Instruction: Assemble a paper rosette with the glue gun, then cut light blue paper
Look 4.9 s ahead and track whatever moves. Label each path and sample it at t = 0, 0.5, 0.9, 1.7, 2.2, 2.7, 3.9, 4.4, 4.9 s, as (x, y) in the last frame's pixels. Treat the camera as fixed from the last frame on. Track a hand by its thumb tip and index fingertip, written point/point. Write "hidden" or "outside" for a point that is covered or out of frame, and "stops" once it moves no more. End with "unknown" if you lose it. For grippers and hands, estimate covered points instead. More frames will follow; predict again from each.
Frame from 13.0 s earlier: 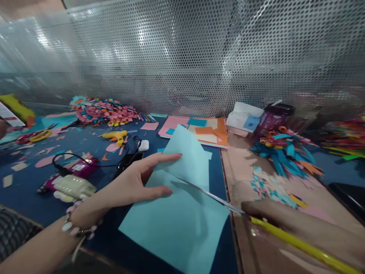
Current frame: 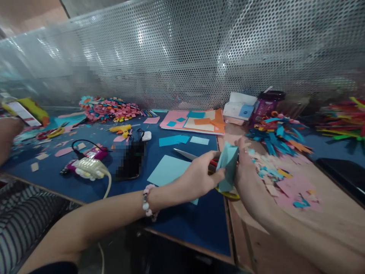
light blue paper piece: (228, 167) (221, 163) (220, 159) (223, 160) (224, 161) (222, 164) (197, 174) stops
left hand: (227, 170)/(229, 160) (220, 162)/(216, 156) (215, 157)/(213, 157) (216, 158)/(217, 154) (216, 159)/(219, 155) (215, 159)/(218, 157) (186, 165)/(191, 160) stops

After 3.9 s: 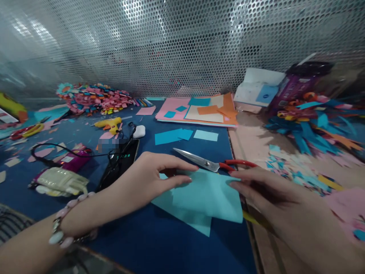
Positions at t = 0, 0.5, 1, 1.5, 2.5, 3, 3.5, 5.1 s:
light blue paper piece: (208, 196) (208, 197) (208, 199) (208, 198) (186, 206) (179, 211) (185, 211) (184, 210)
left hand: (190, 180)/(198, 171) (190, 180)/(197, 173) (191, 184)/(198, 175) (192, 184)/(197, 174) (166, 190)/(180, 185) (173, 197)/(175, 204) (170, 204)/(178, 200) (166, 217)/(180, 202)

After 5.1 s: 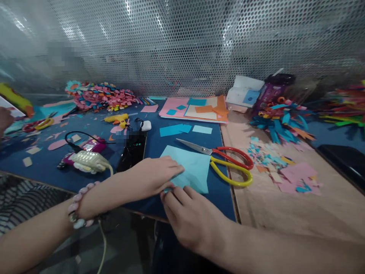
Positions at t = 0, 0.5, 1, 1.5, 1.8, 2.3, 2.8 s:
light blue paper piece: (187, 177) (188, 178) (189, 180) (189, 176) (197, 184) (194, 171) (192, 158)
left hand: (175, 181)/(184, 173) (169, 183)/(184, 172) (172, 189)/(182, 174) (183, 191)/(189, 158) (176, 188)/(195, 186) (185, 201)/(192, 182) (181, 166)/(183, 161)
right hand: (167, 211)/(164, 202) (191, 208)/(188, 206) (226, 208)/(211, 195) (217, 175)/(210, 157) (214, 167)/(209, 155) (219, 162)/(213, 149) (221, 139)/(214, 126)

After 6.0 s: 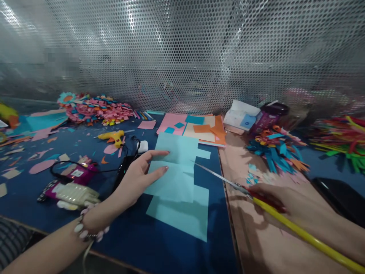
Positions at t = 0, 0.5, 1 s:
light blue paper piece: (174, 166) (180, 177) (182, 180)
left hand: (167, 167)/(167, 154) (172, 177)/(173, 162) (174, 180)/(175, 164)

